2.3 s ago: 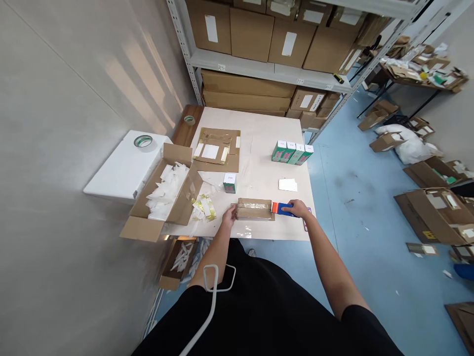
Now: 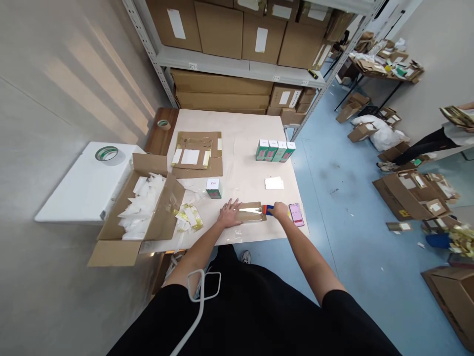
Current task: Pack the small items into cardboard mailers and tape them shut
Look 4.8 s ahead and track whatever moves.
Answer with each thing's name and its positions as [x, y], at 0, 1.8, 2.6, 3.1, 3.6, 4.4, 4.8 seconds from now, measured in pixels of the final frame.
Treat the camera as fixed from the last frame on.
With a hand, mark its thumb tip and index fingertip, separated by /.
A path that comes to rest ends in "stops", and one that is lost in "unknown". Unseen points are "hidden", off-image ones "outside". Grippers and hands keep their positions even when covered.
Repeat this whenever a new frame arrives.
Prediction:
small cardboard mailer box: [250, 212] [244, 208] [246, 210] [246, 212] [245, 216] [243, 216] [219, 233]
blue and orange tape dispenser: [270, 210] [278, 216] stops
left hand: [243, 223]/[243, 203] [225, 201]/[226, 201] [231, 211]/[216, 203] [241, 220]/[236, 214] [237, 230]/[236, 222] [238, 234]/[238, 233] [213, 251]/[215, 249]
right hand: [270, 210]/[274, 208] [262, 205]/[262, 205] unknown

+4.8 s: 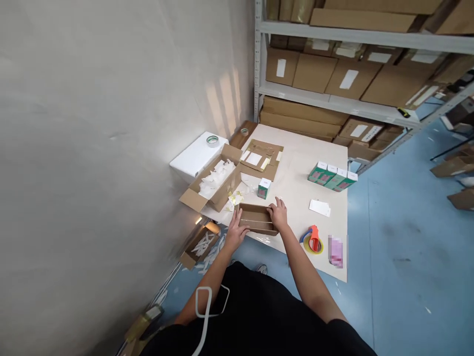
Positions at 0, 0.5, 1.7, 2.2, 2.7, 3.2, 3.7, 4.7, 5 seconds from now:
small cardboard mailer box: [257, 219] [228, 220] [221, 218] [225, 216] [226, 213] [226, 215] [224, 216] [275, 209] [284, 210]
small white plastic packet: hidden hidden hidden hidden hidden hidden [218, 189] [273, 213] [283, 213]
left hand: [248, 228]/[250, 229] [218, 235]/[221, 234] [215, 234]/[217, 233] [220, 232]/[222, 231] [221, 229]/[222, 228] [219, 231]/[222, 229] [218, 232]/[221, 231] [264, 218]/[266, 219] [272, 218]/[275, 216]
right hand: [269, 208]/[268, 208] [229, 200]/[228, 191] [217, 190]/[216, 189] [219, 193]/[216, 190] [217, 191]/[217, 188] [221, 190]/[220, 186] [214, 188]/[212, 187] [280, 212]/[279, 207] [293, 207]/[293, 202]

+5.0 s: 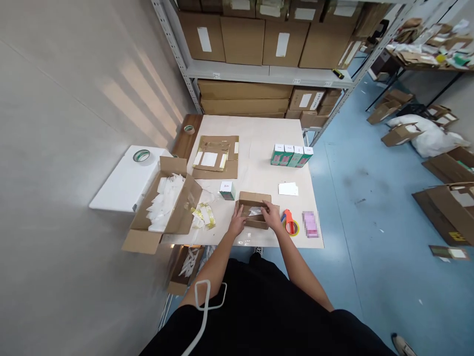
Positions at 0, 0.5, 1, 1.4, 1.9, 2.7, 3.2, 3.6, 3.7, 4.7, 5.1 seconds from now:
small cardboard mailer box: [255, 211] [252, 213] [252, 213] [252, 213] [252, 213] [256, 211] [225, 224] [197, 241] [196, 242] [201, 240] [223, 222]
green and white product box: [227, 191] [226, 191] [211, 192] [217, 191] [252, 205] [257, 213] [223, 231] [189, 246] [186, 248] [191, 250] [219, 230]
small white plastic packet: hidden hidden hidden hidden hidden hidden hidden hidden hidden [167, 210] [217, 205]
left hand: [245, 222]/[249, 218] [222, 194]/[220, 187] [211, 193]/[207, 186] [201, 192]/[200, 184] [239, 204]/[238, 197] [254, 223]/[250, 222] [230, 241]/[230, 241] [201, 256]/[201, 257] [199, 257]/[199, 258] [206, 256]/[206, 258] [227, 237]/[226, 238]
right hand: [261, 207]/[260, 201] [230, 189]/[233, 184] [215, 192]/[216, 189] [231, 192]/[237, 187] [267, 207]/[272, 201] [270, 213]/[272, 202] [225, 214]/[221, 203] [173, 221]/[165, 222] [170, 222]/[164, 226] [164, 214]/[158, 215] [221, 205]/[216, 196]

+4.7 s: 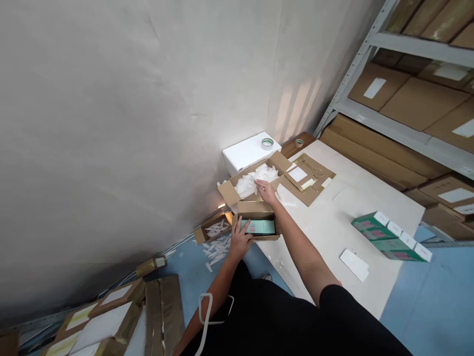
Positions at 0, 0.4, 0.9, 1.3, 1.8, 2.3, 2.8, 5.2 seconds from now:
small cardboard mailer box: [258, 224] [283, 228] [309, 232] [303, 239] [304, 244] [304, 242] [306, 237] [300, 238]
blue and orange tape dispenser: [333, 291] [333, 291] [333, 291] [333, 291] [333, 291] [333, 291] [333, 291] [327, 247]
green and white product box: [260, 226] [290, 235] [312, 238] [312, 238] [312, 238] [312, 238] [312, 238] hidden
small white plastic packet: [258, 185] [295, 213] [309, 235] [304, 242] [304, 242] [304, 242] [304, 242] hidden
left hand: [253, 239]/[252, 240] [277, 242]/[276, 242] [294, 240]/[294, 240] [289, 239]/[294, 227] [281, 247]/[289, 234] [281, 247]/[289, 234] [288, 234]/[291, 225] [294, 230]/[293, 220]
right hand: [257, 186]/[252, 183] [299, 217]/[300, 207] [315, 242]/[317, 235] [312, 258]/[317, 253] [315, 270]/[326, 271] [309, 263]/[316, 258] [308, 259]/[317, 256] [315, 250]/[318, 245]

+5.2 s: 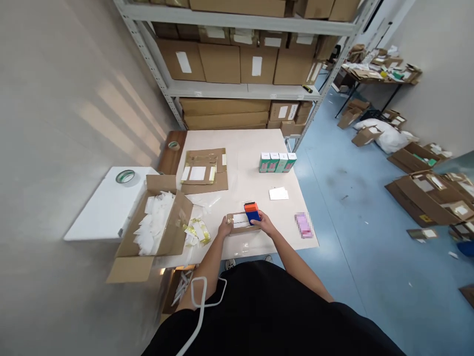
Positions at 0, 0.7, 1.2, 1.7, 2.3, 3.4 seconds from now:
left hand: [233, 220]/[227, 214] [242, 210]/[243, 211] [241, 208]/[241, 210] [234, 208]/[235, 210] [219, 210]/[220, 212] [228, 225]/[226, 227]
right hand: [251, 221]/[252, 214] [250, 227]/[248, 219] [248, 223]/[248, 218] [248, 219]/[253, 218] [255, 220]/[263, 222] [252, 218]/[261, 216]

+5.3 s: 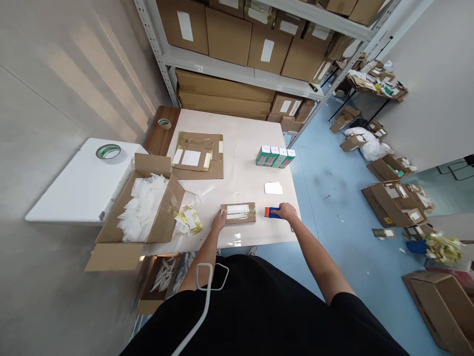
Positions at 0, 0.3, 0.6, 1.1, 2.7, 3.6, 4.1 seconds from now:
small cardboard mailer box: [238, 213] [229, 214] [218, 216] [219, 216] [224, 210] [232, 216] [238, 213]
blue and orange tape dispenser: [273, 212] [250, 215] [235, 214] [229, 211] [240, 207] [234, 212] [250, 211]
right hand: [272, 212]/[279, 212] [252, 213]/[259, 214] [235, 212]/[244, 212] [229, 209]/[239, 206] [241, 206]/[249, 208] [233, 211]/[242, 208] [250, 211]/[258, 208]

